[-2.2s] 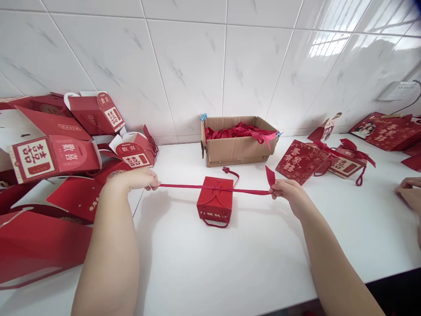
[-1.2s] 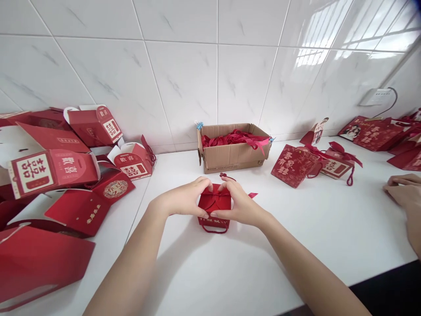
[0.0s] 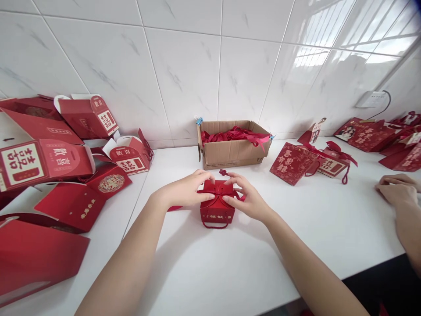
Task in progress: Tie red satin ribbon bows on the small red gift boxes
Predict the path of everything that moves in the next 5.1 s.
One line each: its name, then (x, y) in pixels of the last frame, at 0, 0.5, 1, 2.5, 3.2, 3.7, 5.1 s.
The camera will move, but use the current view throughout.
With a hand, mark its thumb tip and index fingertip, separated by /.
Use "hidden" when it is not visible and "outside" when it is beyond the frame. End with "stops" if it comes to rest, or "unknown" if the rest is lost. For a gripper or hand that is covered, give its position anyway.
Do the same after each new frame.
left hand: (216, 196)/(213, 190) (219, 193)/(215, 197) (218, 193)/(217, 199) (219, 192)/(220, 193) (214, 186)/(212, 185) (216, 186)/(203, 192) (211, 188)/(196, 189)
right hand: (225, 198)/(225, 187) (226, 196)/(228, 196) (225, 197)/(223, 197) (227, 195)/(225, 195) (232, 188)/(230, 189) (233, 193)/(246, 208) (238, 190)/(250, 200)

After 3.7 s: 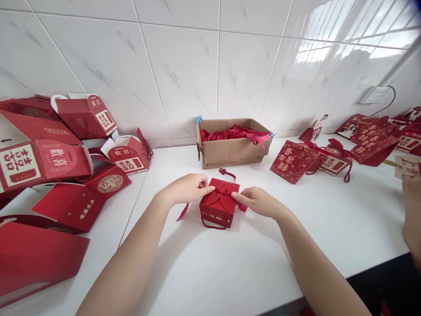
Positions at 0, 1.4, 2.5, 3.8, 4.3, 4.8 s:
red satin ribbon: (223, 192) (224, 191) (230, 193) (241, 187) (237, 167) (225, 193)
left hand: (215, 186)/(202, 192) (210, 188)/(195, 189) (217, 188)/(210, 189) (236, 196)/(228, 199) (230, 187)/(222, 194) (215, 190)/(208, 191)
right hand: (233, 193)/(246, 207) (238, 190)/(250, 200) (242, 193)/(254, 203) (249, 190)/(246, 193) (276, 164)/(251, 161) (244, 182)/(238, 178)

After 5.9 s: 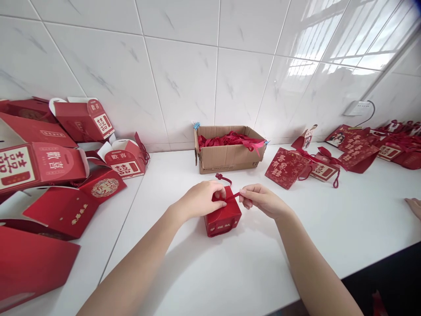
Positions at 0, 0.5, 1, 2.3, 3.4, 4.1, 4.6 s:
red satin ribbon: (232, 197) (229, 191) (233, 181) (210, 193) (212, 191) (220, 204) (222, 202)
left hand: (225, 203)/(221, 204) (228, 187)/(227, 190) (229, 173)/(235, 180) (207, 192)/(217, 176) (199, 206)/(195, 198) (217, 198)/(223, 195) (221, 201)/(223, 194)
right hand: (240, 190)/(242, 204) (250, 177)/(249, 182) (228, 196)/(225, 195) (218, 208)/(218, 200) (225, 188)/(220, 192) (229, 199)/(219, 199) (233, 196)/(222, 199)

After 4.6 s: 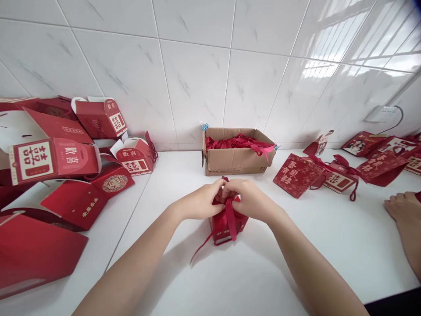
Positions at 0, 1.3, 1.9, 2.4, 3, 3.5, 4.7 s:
small red gift box with cord handle: (227, 219) (225, 219) (222, 226) (222, 226) (222, 226) (223, 225) (220, 220)
red satin ribbon: (227, 207) (236, 210) (236, 216) (236, 216) (235, 215) (235, 209) (233, 215)
left hand: (225, 206)/(228, 199) (233, 201)/(227, 203) (221, 208)/(221, 211) (222, 211)/(221, 213) (220, 199)/(225, 203) (224, 203)/(226, 205) (212, 197)/(209, 200)
right hand: (238, 202)/(227, 204) (235, 200)/(228, 198) (232, 211)/(226, 212) (232, 212)/(227, 211) (233, 211)/(228, 211) (234, 208)/(234, 205) (243, 224)/(244, 225)

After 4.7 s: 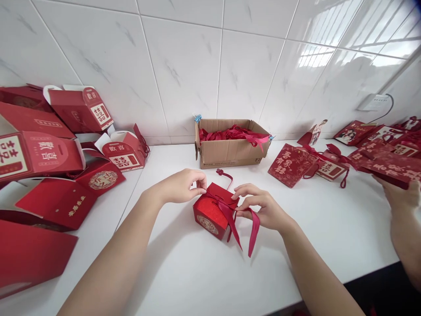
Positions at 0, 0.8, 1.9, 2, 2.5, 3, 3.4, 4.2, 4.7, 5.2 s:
red satin ribbon: (227, 207) (230, 202) (222, 209) (222, 209) (220, 207) (220, 208) (219, 205) (214, 197) (216, 201) (215, 197)
left hand: (205, 190)/(203, 193) (213, 190)/(216, 192) (209, 193)/(201, 195) (208, 193)/(200, 196) (206, 194)/(202, 197) (204, 194)/(198, 195) (210, 192)/(202, 193) (203, 191)/(200, 189) (207, 189)/(211, 192) (200, 189)/(208, 193)
right hand: (238, 216)/(239, 217) (252, 188)/(251, 191) (220, 199)/(224, 204) (222, 201)/(225, 205) (224, 203)/(226, 202) (224, 203)/(227, 201) (218, 198)/(225, 199) (217, 200)/(223, 201) (241, 200)/(238, 218) (218, 183)/(216, 191)

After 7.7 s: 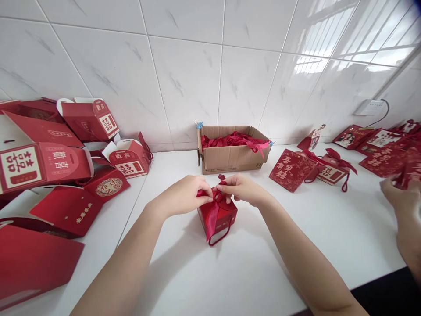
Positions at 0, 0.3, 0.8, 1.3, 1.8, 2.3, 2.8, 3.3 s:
left hand: (211, 197)/(211, 205) (210, 197)/(216, 198) (212, 196)/(215, 200) (212, 197)/(212, 200) (211, 198)/(214, 199) (215, 200)/(218, 195) (216, 192)/(210, 194) (222, 195)/(216, 198)
right hand: (217, 188)/(216, 196) (218, 192)/(218, 195) (225, 198)/(218, 192) (223, 198)/(218, 196) (218, 197)/(220, 193) (220, 198)/(221, 193) (222, 198)/(223, 193) (225, 199)/(225, 195)

